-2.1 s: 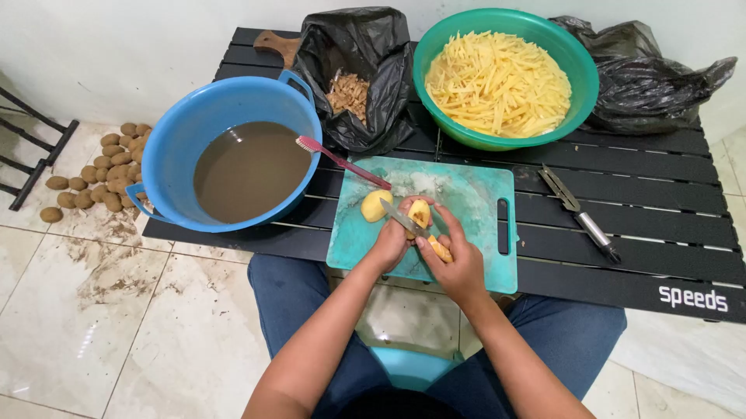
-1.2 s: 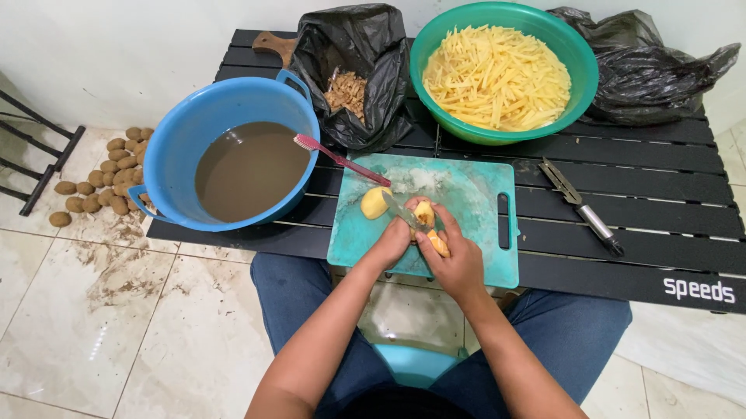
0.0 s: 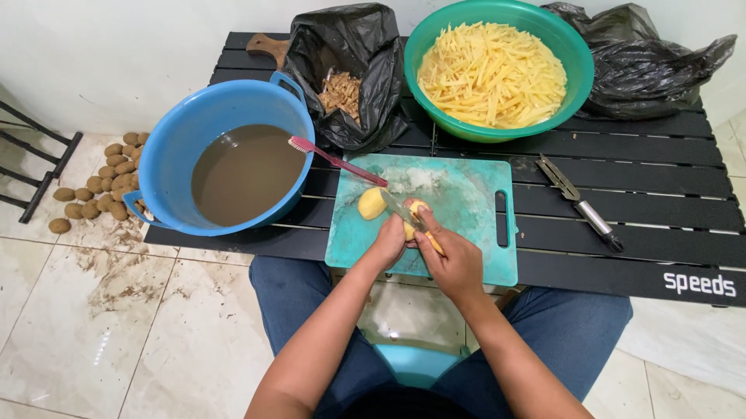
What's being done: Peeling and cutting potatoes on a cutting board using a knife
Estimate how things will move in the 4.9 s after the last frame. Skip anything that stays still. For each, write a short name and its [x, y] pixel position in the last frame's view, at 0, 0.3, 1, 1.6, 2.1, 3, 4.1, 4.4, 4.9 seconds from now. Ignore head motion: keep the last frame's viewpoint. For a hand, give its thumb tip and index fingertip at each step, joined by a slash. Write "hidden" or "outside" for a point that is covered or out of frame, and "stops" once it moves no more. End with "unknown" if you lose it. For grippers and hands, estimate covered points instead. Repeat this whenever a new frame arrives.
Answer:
small knife with orange handle: [414, 222] [415, 221] [436, 202] [424, 211] stops
right hand: [419, 237]/[420, 210] [421, 234]/[421, 213] [443, 224]/[443, 213] [435, 224]/[426, 230] [431, 225]/[427, 228] [432, 226]/[426, 230] [426, 229]/[424, 231] stops

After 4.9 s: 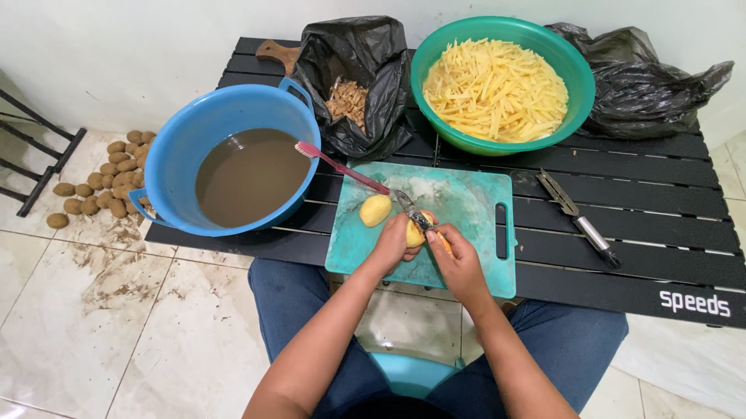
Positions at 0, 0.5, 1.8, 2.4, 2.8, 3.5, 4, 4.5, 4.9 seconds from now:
small knife with orange handle: [423, 223] [424, 223] [417, 233] [417, 238] [417, 237] [421, 233] stops
left hand: [412, 209]/[421, 228] [414, 209]/[420, 227] [398, 199]/[422, 206] [393, 200]/[421, 202] [392, 199]/[423, 204] [408, 204]/[434, 213] [400, 201]/[427, 210] [406, 203]/[431, 216] [407, 197]/[426, 219]
right hand: [431, 234]/[426, 243] [432, 235]/[427, 244] [423, 247]/[434, 251] [422, 251]/[432, 256] stops

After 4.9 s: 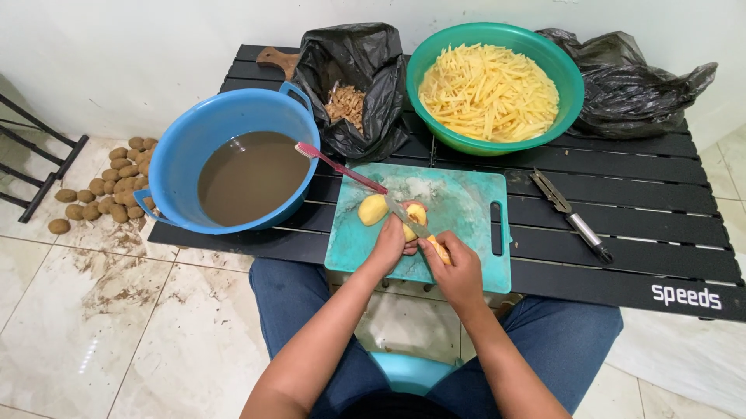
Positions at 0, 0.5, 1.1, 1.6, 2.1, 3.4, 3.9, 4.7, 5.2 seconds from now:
small knife with orange handle: [417, 229] [439, 218] [442, 202] [437, 219] [460, 208] [412, 232] [432, 221] [415, 236] [415, 233]
right hand: [420, 243]/[434, 252] [446, 231]/[445, 241] [428, 210]/[430, 204] [420, 221]/[420, 212] [450, 225]/[458, 208] [413, 245]/[427, 242] [431, 235]/[446, 235] [419, 246]/[434, 246] [417, 245]/[435, 247]

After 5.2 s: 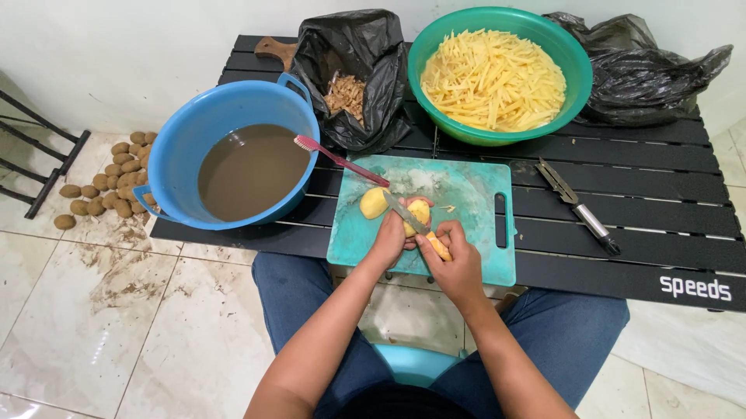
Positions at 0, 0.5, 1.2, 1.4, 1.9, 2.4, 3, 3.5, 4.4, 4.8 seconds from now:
small knife with orange handle: [418, 226] [432, 220] [421, 229] [420, 228] [421, 224] [446, 224] [438, 212] [439, 210] [455, 193] [446, 200]
left hand: [405, 195]/[432, 202] [404, 194]/[423, 206] [405, 197]/[429, 202] [406, 198]/[430, 202] [406, 198]/[427, 205] [402, 201]/[426, 205] [414, 209]/[431, 203] [425, 214]/[434, 203] [400, 198]/[418, 198] [401, 198]/[417, 197]
right hand: [420, 239]/[439, 240] [431, 234]/[449, 237] [423, 241]/[442, 241] [422, 241]/[443, 241] [420, 238]/[445, 238] [430, 230]/[456, 223] [431, 224]/[443, 216] [437, 224]/[442, 219] [445, 217]/[450, 213] [430, 222]/[437, 210]

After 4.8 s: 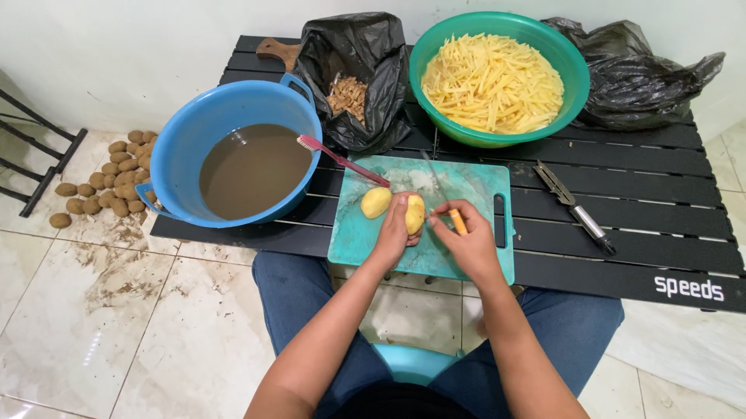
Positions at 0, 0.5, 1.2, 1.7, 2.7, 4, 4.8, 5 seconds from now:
small knife with orange handle: [446, 199] [456, 194] [464, 194] [491, 194] [505, 195] [510, 196] stops
peeled potato with dark blemish: [414, 214] [418, 216] [400, 207] [416, 220] hidden [407, 234] stops
left hand: [402, 197]/[417, 196] [406, 201]/[419, 198] [378, 186]/[417, 191] [428, 227]/[426, 207] [455, 214]/[454, 207] [340, 77]/[347, 69] [436, 210]/[435, 202] [437, 212]/[439, 202]
right hand: [431, 220]/[438, 208] [442, 220]/[455, 206] [457, 212]/[468, 200] [483, 222]/[493, 208] [484, 216]/[495, 215] stops

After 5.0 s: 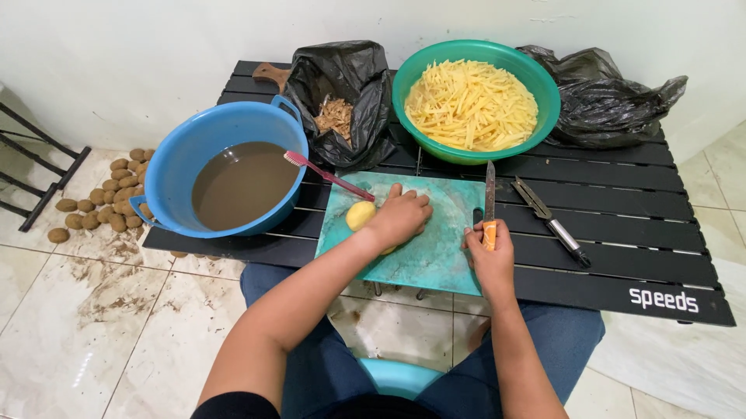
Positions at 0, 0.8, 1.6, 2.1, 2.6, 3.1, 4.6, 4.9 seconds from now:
small knife with orange handle: [490, 208] [492, 210] [491, 208] [490, 208] [454, 230] [406, 259] [407, 270] [437, 257]
peeled potato with dark blemish: [388, 248] [388, 248] [387, 231] [269, 170] [327, 224] [387, 244] [381, 260] [387, 262]
left hand: [422, 224]/[424, 215] [319, 117]/[330, 102] [397, 249]/[389, 222] [276, 170]/[280, 143] [345, 224]/[360, 200] [398, 249]/[412, 228] [395, 263]/[412, 256] [404, 263]/[421, 254]
right hand: [468, 229]/[475, 229] [469, 230]/[478, 230] [466, 229]/[476, 230] [465, 229]/[476, 228] [431, 238]/[431, 212] [410, 276]/[417, 232] [412, 288]/[412, 252] [433, 268]/[430, 241]

